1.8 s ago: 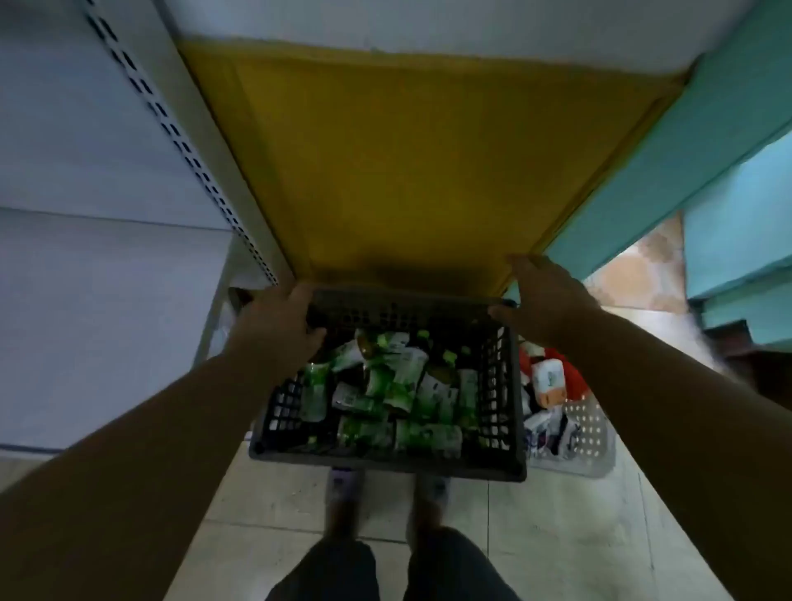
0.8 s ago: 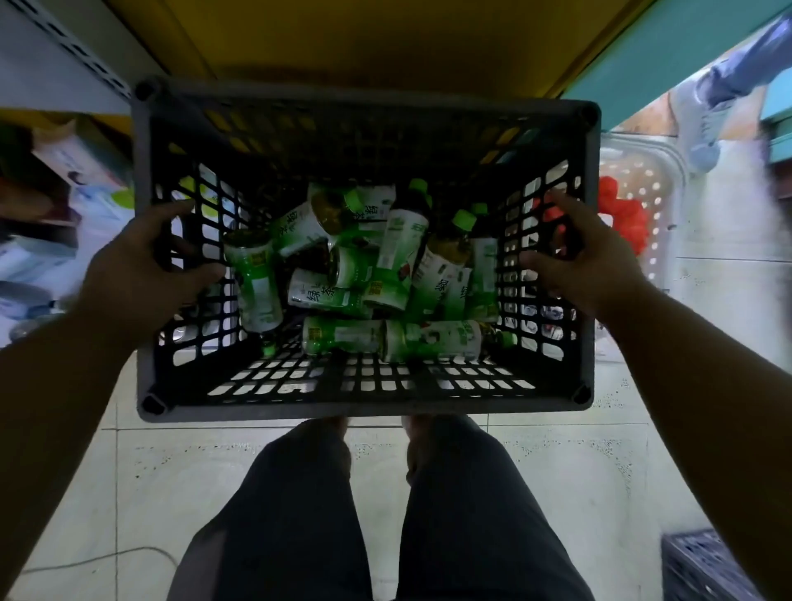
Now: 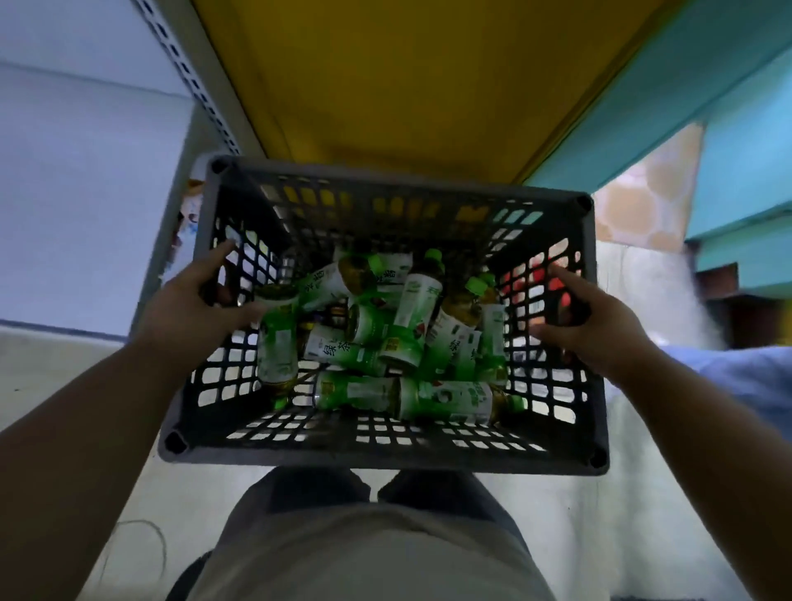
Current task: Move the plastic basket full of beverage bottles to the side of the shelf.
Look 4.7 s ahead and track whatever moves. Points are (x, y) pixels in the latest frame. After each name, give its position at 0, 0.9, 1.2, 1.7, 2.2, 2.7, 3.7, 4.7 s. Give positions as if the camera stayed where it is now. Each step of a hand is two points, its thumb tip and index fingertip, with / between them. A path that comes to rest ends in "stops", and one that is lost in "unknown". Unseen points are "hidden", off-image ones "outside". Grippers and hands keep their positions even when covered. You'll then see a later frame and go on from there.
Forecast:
dark gray plastic basket: (389, 320) outside outside outside outside hidden hidden hidden
green tea bottle: (277, 344) outside outside outside outside hidden hidden hidden
green tea bottle: (332, 281) outside outside outside hidden hidden hidden hidden
green tea bottle: (339, 349) outside outside outside outside hidden hidden hidden
green tea bottle: (371, 321) outside outside outside outside hidden hidden hidden
left hand: (269, 302)/(235, 235) outside unknown
right hand: (531, 332)/(551, 264) outside/(138, 501) outside outside unknown

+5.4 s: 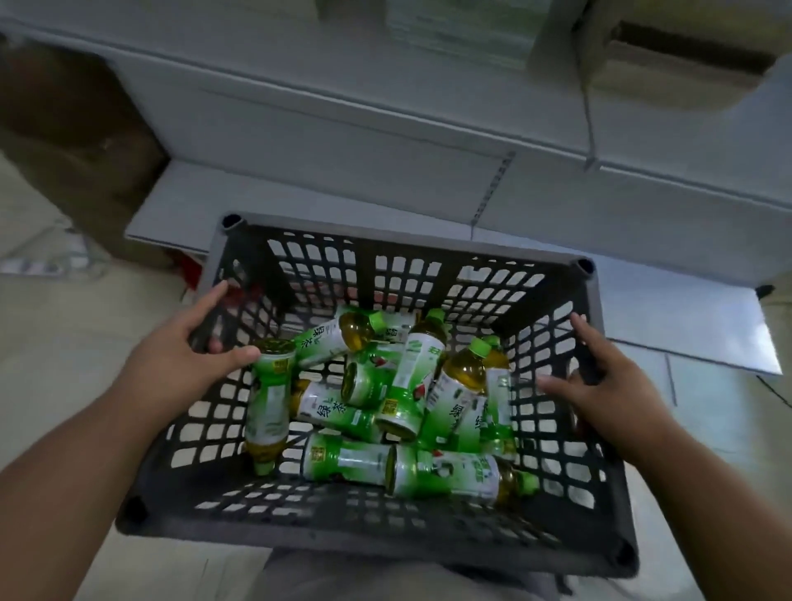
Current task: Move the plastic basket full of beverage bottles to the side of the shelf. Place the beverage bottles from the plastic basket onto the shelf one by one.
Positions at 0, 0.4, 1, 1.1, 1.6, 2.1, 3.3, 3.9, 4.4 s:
dark gray plastic basket: (390, 397) (381, 399) (390, 465) (392, 467) (385, 466) (390, 461) stops
green tea bottle: (270, 403) (304, 476) (379, 539) (383, 535) (390, 527) (398, 538) (379, 516) (468, 487) (561, 328)
green tea bottle: (332, 337) (287, 394) (339, 485) stops
green tea bottle: (332, 410) (340, 444) (388, 499) stops
green tea bottle: (366, 383) (362, 403) (385, 478) (386, 479) (387, 478) (397, 487) hidden hidden hidden
left hand: (261, 349)/(227, 276) (265, 452)/(186, 422) (348, 541)/(302, 553) (354, 540)/(314, 553) (361, 532)/(329, 548) (387, 532)/(352, 548) (396, 531)/(342, 571) (474, 495)/(416, 512) (548, 370)/(515, 339)
right hand: (536, 383)/(572, 309) (471, 324)/(460, 258) (412, 388)/(386, 356) (407, 393)/(382, 365) (397, 397)/(375, 374) (414, 475)/(391, 455) (376, 497)/(356, 502) (446, 487)/(427, 469) (534, 336)/(527, 303)

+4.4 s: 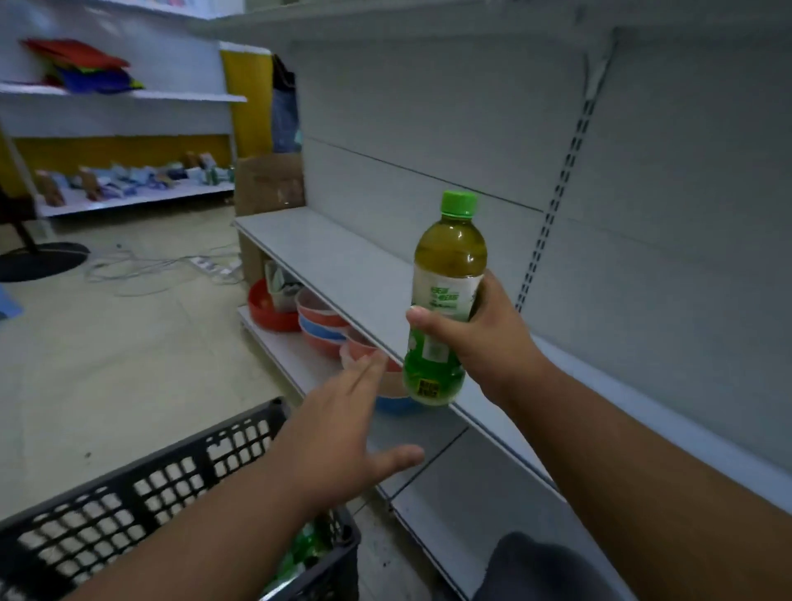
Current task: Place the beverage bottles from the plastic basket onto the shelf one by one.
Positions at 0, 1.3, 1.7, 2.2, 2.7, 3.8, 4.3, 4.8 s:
green tea bottle: (443, 301) (551, 295) stops
green tea bottle: (133, 594) (133, 594) (133, 594) (133, 594) (133, 594) (134, 587) (56, 531) (132, 414)
left hand: (429, 446)/(386, 334) (527, 393)/(505, 342) (481, 375)/(464, 323) (74, 573)/(6, 481) outside outside (41, 593)/outside (200, 529)/(143, 409)
right hand: (404, 318)/(435, 286) (533, 305)/(568, 299) (476, 313)/(510, 295) (92, 459)/(132, 387) outside/(37, 574) (99, 577)/(152, 579) (10, 558)/(45, 518) (48, 431)/(134, 357)

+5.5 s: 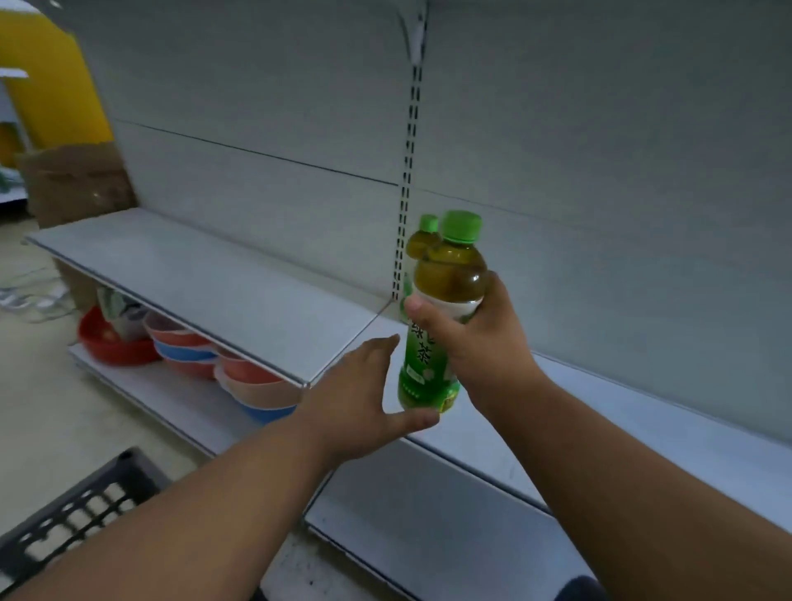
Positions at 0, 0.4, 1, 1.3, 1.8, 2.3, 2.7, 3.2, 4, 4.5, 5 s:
green tea bottle: (442, 315) (458, 305) (457, 281) stops
left hand: (442, 409)/(405, 327) (445, 377)/(419, 327) (444, 377)/(419, 324) (445, 376)/(420, 323) (341, 405)/(297, 331) outside outside outside outside outside (112, 580)/(4, 456)
right hand: (402, 301)/(439, 275) (429, 295)/(463, 282) (433, 290)/(466, 273) (433, 288)/(471, 273) (317, 331)/(349, 276) outside outside outside outside outside outside/(0, 363)

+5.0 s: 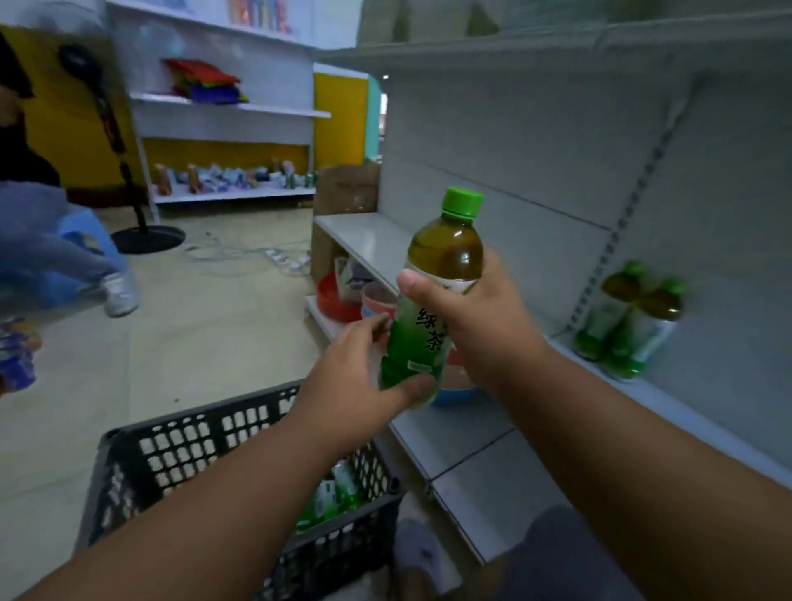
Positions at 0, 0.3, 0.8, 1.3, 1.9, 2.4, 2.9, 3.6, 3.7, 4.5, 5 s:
green tea bottle: (433, 300) (577, 325) (693, 390) (689, 376) (688, 356) (670, 352) stops
left hand: (433, 377)/(394, 306) (581, 396)/(547, 321) (671, 421)/(646, 366) (642, 425)/(623, 378) (642, 427)/(624, 376) (439, 386)/(426, 339) (197, 461)/(167, 411) (140, 522)/(88, 479) stops
right hand: (393, 280)/(420, 261) (552, 296)/(593, 271) (687, 363)/(716, 348) (669, 374)/(708, 370) (667, 366)/(709, 361) (466, 358)/(481, 318) (216, 417)/(224, 373) (179, 532)/(183, 502) (178, 543)/(181, 510) (183, 524)/(182, 495) (202, 527)/(206, 542)

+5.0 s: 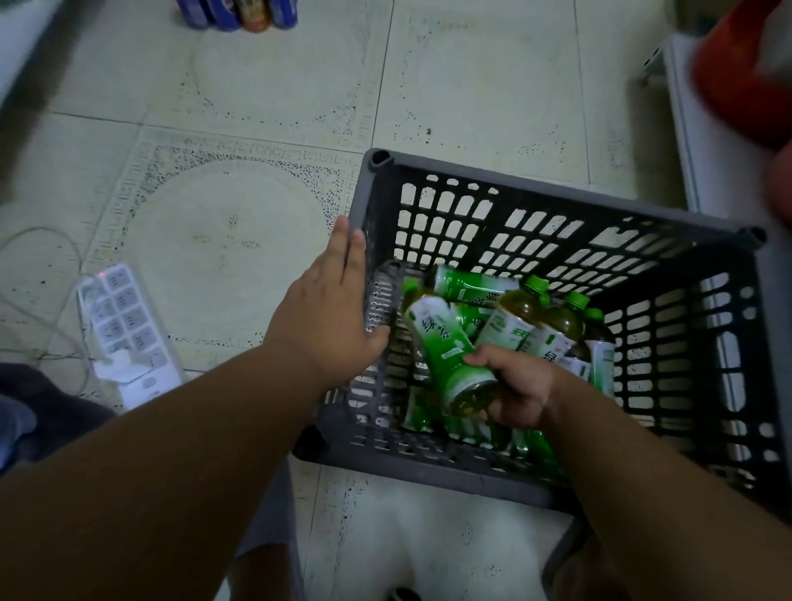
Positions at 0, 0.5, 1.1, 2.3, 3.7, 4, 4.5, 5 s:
green tea bottle: (443, 347) (530, 248) hidden hidden hidden hidden hidden hidden
left hand: (394, 323)/(357, 223) (430, 328)/(373, 212) unknown
right hand: (457, 368)/(442, 367) (485, 300)/(500, 258) unknown

